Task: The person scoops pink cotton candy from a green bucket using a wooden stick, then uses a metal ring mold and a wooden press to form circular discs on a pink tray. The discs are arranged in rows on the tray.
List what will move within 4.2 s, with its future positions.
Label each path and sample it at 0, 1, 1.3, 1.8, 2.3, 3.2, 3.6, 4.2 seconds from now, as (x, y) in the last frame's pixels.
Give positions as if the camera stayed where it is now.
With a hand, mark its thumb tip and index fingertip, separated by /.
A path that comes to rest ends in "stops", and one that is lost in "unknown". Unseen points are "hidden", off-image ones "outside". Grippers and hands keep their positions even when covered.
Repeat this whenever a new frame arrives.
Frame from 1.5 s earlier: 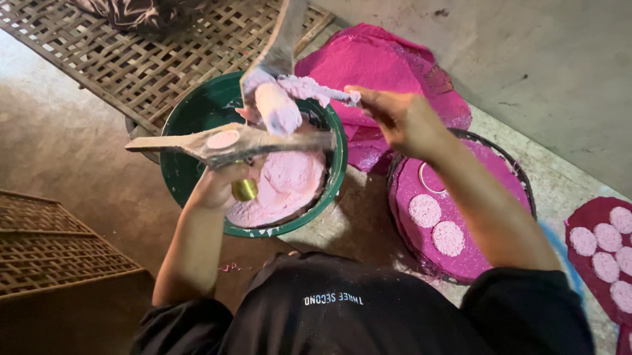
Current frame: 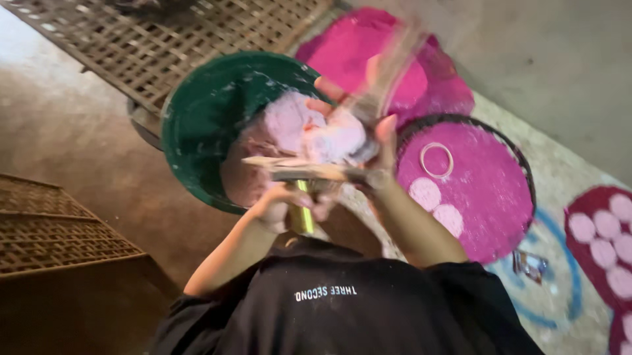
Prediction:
wooden press with brass barrel: (316, 168) (457, 238) (527, 259) (532, 260) (459, 234) (453, 196) (452, 185) (452, 187)
ring mold: (436, 161) (436, 161) (436, 161) (435, 199) (431, 204) stops
round black tray with pink liner: (462, 187) (462, 187) (449, 204) (467, 200) stops
left hand: (306, 203)/(328, 183) (428, 241)/(441, 225) (403, 175)/(397, 160) (407, 213)/(417, 197) (434, 168)/(462, 167) (416, 140)/(424, 144) (418, 120)/(427, 129) (422, 129)/(431, 135)
right hand: (388, 124)/(335, 104) (478, 297)/(451, 261) (501, 303)/(492, 275) (504, 300)/(499, 273) (503, 272)/(450, 272) (488, 212)/(468, 246) (482, 206)/(460, 220) (483, 208)/(469, 234)

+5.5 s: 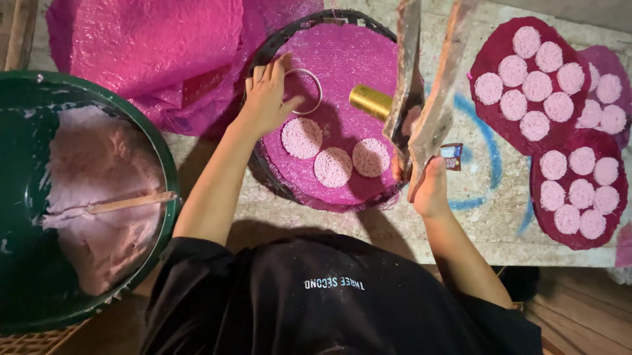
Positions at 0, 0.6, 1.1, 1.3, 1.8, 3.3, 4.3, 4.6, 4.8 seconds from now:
wooden press with brass barrel: (415, 110) (312, 82) (313, 82) (312, 67) (322, 74) (10, 276) outside outside (24, 273)
wooden stick: (118, 205) (118, 205) (118, 205) (118, 205) (118, 205) hidden (90, 263) (90, 277) (49, 272)
ring mold: (300, 92) (281, 91) stops
left hand: (302, 104)/(285, 52) (210, 21)/(247, 32) (230, 36)/(249, 48) (223, 16)/(245, 30) (227, 25)/(255, 29) (37, 319)/(72, 292) (20, 254)/(19, 241) outside (50, 259)/outside
right hand: (443, 161)/(404, 145) (354, 82)/(368, 122) (348, 84)/(367, 109) (344, 72)/(358, 92) (358, 74)/(369, 95) outside (166, 223)/(127, 237) (173, 219)/(156, 220) (144, 193)/(140, 194)

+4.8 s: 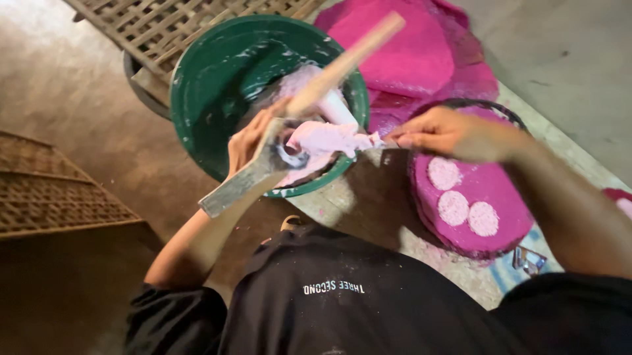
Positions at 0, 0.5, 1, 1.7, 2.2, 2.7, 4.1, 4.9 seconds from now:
wooden press with brass barrel: (281, 140) (325, 130) (349, 120) (333, 88) (294, 82) (406, 207) (491, 149) (513, 153)
wooden stick: (365, 143) (410, 158) (407, 151) (372, 111) (339, 135) stops
left hand: (300, 143)/(285, 104) (345, 139)/(337, 129) (361, 130)/(357, 86) (340, 97)/(330, 66) (315, 114)/(323, 100) (382, 211)/(390, 196) (470, 71)/(480, 88) (424, 158)/(436, 141)
right hand: (403, 143)/(386, 143) (443, 181)/(437, 166) (440, 177)/(442, 171) (393, 148)/(388, 122) (386, 127)/(384, 88) (486, 256)/(496, 235) (514, 173)/(491, 200) (538, 191)/(497, 192)

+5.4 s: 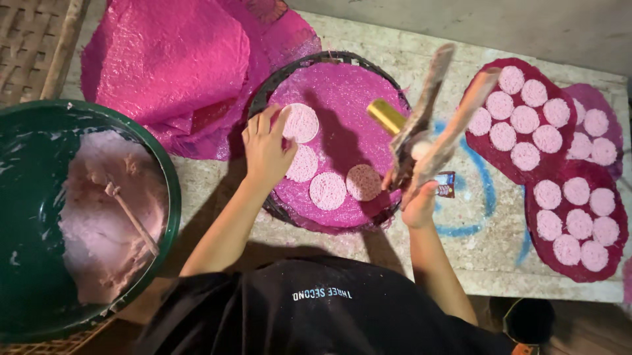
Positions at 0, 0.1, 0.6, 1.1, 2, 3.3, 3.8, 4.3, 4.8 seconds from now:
wooden press with brass barrel: (420, 146) (432, 145) (444, 160) (450, 177) (426, 179) (300, 162) (282, 160) (290, 155) (312, 149)
ring mold: (298, 123) (298, 122) (309, 106) (323, 95) (287, 166) (289, 179) stops
left hand: (293, 140)/(288, 107) (308, 144)/(283, 100) (322, 127)/(298, 77) (253, 109)/(260, 96) (287, 193)/(289, 183) (224, 133)/(238, 137) (205, 123)/(225, 131) (216, 118)/(233, 125) (278, 174)/(268, 139)
right hand: (441, 188)/(399, 159) (453, 192)/(411, 159) (463, 205)/(420, 171) (466, 226)/(429, 185) (451, 229)/(398, 192) (325, 165)/(347, 185) (312, 166)/(328, 181) (320, 156)/(330, 168) (356, 175)/(338, 181)

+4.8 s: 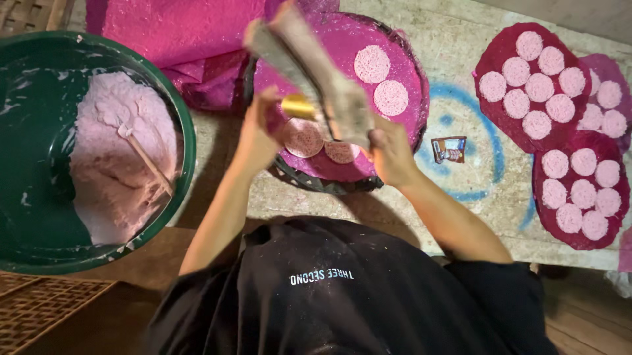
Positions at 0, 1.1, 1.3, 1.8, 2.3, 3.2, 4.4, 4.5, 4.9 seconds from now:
wooden press with brass barrel: (331, 102) (507, 155) (508, 154) (510, 149) (508, 149) (346, 331) outside outside outside
wooden stick: (146, 160) (146, 160) (146, 160) (146, 160) (146, 160) (146, 160) (102, 115) (98, 111) (99, 158)
ring mold: (303, 137) (353, 106) (351, 108) (342, 85) (356, 97) (348, 92) stops
left hand: (292, 128)/(282, 91) (343, 84)/(340, 84) (342, 89)/(333, 90) (334, 78)/(331, 73) (360, 121)/(364, 116) (301, 255)/(314, 236) (1, 244)/outside (3, 248)/outside outside
right hand: (377, 130)/(355, 138) (508, 196)/(469, 181) (510, 195)/(469, 180) (510, 191)/(470, 177) (507, 192)/(469, 172) outside/(388, 326) (118, 122)/(121, 100) (116, 107)/(121, 96) (94, 196)/(92, 192)

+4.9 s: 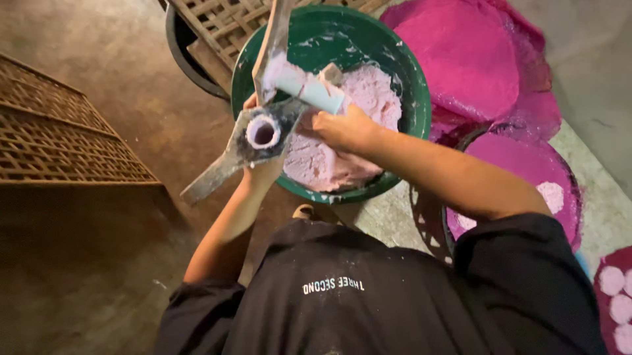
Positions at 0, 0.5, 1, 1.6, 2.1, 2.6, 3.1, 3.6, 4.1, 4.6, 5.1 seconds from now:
wooden press with brass barrel: (264, 118) (288, 108) (417, 152) (444, 163) (443, 113) (421, 94) (483, 177) (502, 298) (599, 306) (573, 276) (544, 240)
wooden stick: (398, 131) (383, 173) (465, 170) (495, 193) (467, 158) (444, 154) (428, 163) (413, 172) stops
left hand: (288, 123)/(272, 101) (308, 111)/(294, 88) (426, 171)/(438, 154) (442, 185)/(461, 153) (457, 115)/(460, 83) (425, 94)/(416, 44) (456, 211)/(463, 207) (475, 300)/(484, 264) (573, 316)/(610, 288) (567, 198)/(572, 208) (525, 162)/(533, 171)
right hand: (328, 137)/(323, 132) (404, 186)/(390, 177) (464, 191)/(469, 184) (474, 202)/(481, 192) (478, 199)/(496, 158) (453, 192)/(458, 164) (624, 190)/(541, 129) outside/(581, 337) outside/(555, 329) (607, 314)/(552, 323) (581, 268)/(540, 292)

